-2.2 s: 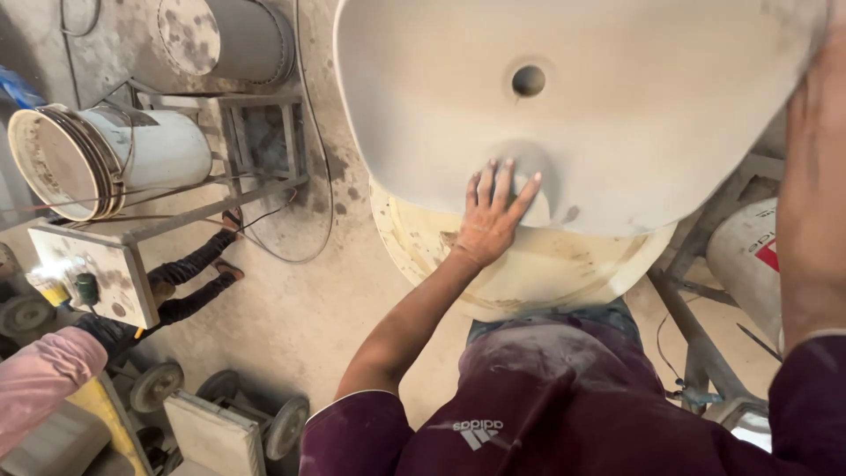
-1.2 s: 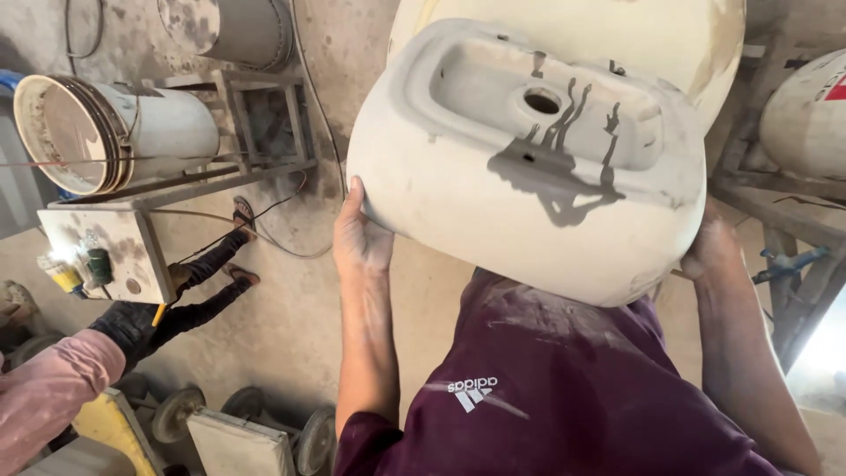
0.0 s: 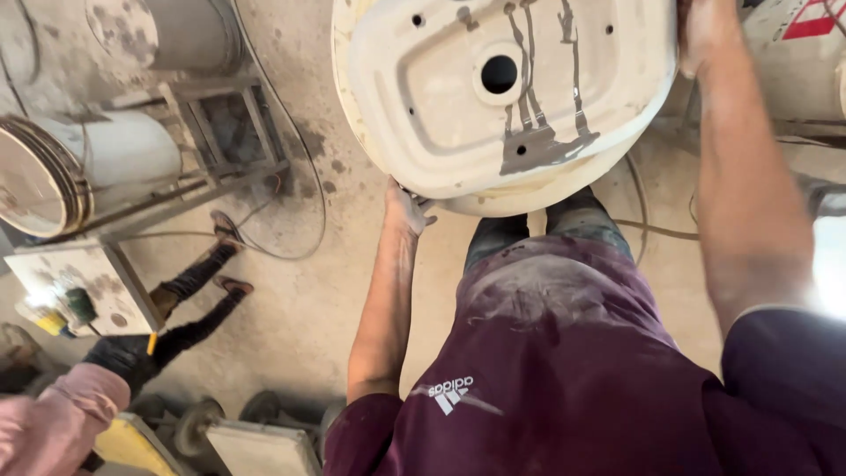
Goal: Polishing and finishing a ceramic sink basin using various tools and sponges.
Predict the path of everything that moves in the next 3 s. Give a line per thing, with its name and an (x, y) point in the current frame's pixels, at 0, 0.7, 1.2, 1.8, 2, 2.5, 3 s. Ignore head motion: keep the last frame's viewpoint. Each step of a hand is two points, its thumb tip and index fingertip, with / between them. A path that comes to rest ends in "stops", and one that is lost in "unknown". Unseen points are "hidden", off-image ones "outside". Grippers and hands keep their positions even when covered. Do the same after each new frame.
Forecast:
ceramic sink basin: (509, 77) (488, 107) (477, 120) (473, 122) (466, 108) (462, 96) (473, 88)
round cream turntable: (496, 86) (496, 86) (457, 121) (461, 129) (460, 124) (455, 105) (480, 101)
blue air blow gun with hose: hidden (738, 203) (676, 194) (530, 176) (556, 164) (585, 169) (602, 113)
left hand: (390, 175)/(417, 176) (377, 163)/(373, 159) (440, 117)/(412, 87) (424, 103)/(408, 82) (404, 93)/(387, 61) (522, 87)/(493, 51) (487, 102)/(469, 64)
right hand: outside/(682, 2) (695, 213)/(711, 210) (642, 198)/(707, 175) (523, 195)/(530, 147) (546, 190)/(553, 143) (563, 197)/(571, 146) (579, 154)/(588, 103)

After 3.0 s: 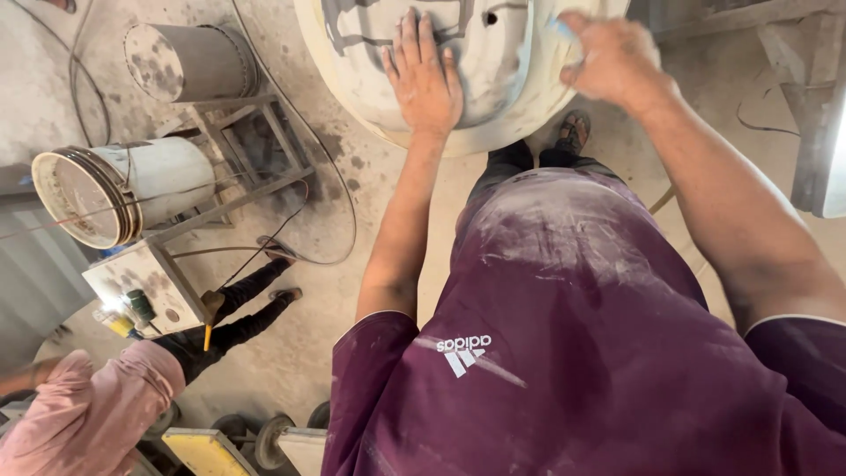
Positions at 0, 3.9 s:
ceramic sink basin: (430, 40) (481, 27)
round cream turntable: (456, 59) (493, 79)
left hand: (447, 51)/(421, 16) (401, 124)/(385, 98)
right hand: (554, 87)/(554, 28) (408, 32)/(407, 33)

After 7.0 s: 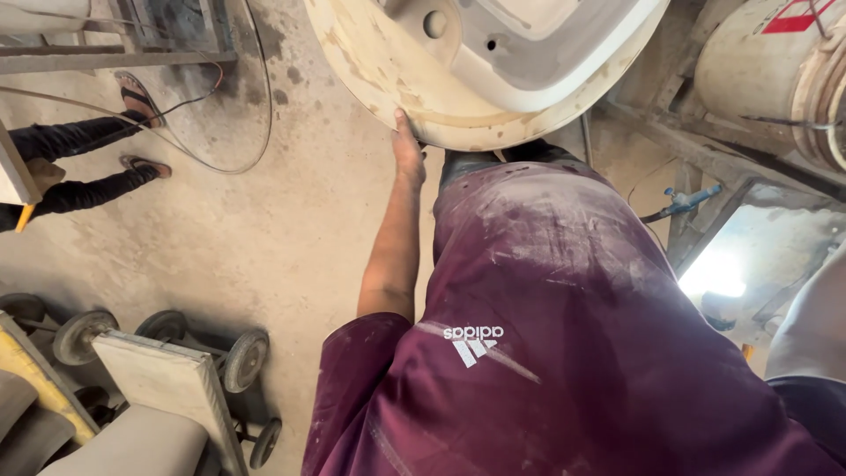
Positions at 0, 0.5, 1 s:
ceramic sink basin: (529, 33) (561, 4) outside
round cream turntable: (476, 53) (485, 9) (485, 9)
left hand: (397, 112)/(405, 118) (387, 134)/(395, 138) (401, 171)/(402, 177)

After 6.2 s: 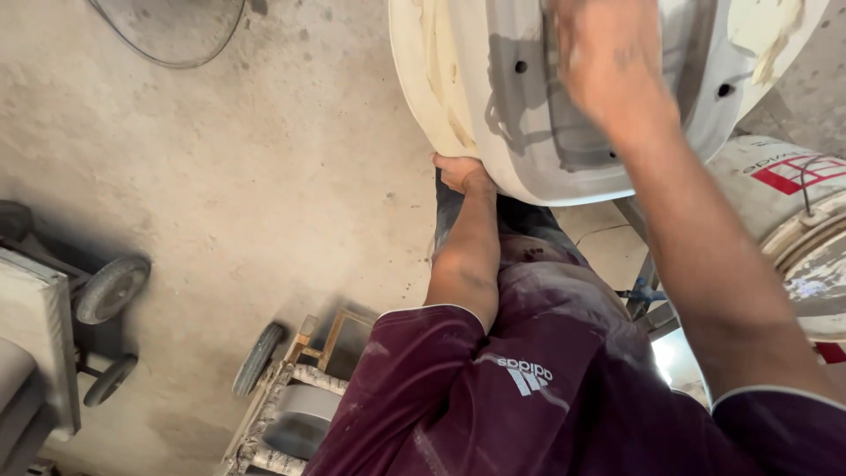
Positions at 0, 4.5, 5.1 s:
ceramic sink basin: (595, 79) (587, 38) (591, 36)
round cream turntable: (568, 73) (550, 25) (552, 25)
yellowish sponge: (562, 40) outside (709, 57)
left hand: (429, 152)/(461, 150) (511, 85)/(476, 98) (604, 142)/(578, 160)
right hand: (566, 20)/(560, 10) (676, 0)/outside (708, 92)/(708, 78)

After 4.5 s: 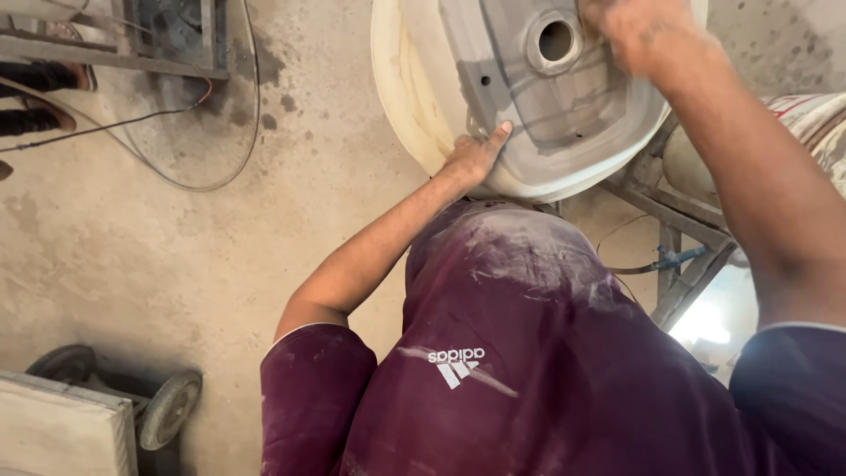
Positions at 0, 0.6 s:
yellowish sponge: (601, 20) (660, 57)
left hand: (506, 124)/(478, 145) (599, 143)/(583, 167)
right hand: (616, 25)/(606, 18) (672, 82)/(667, 72)

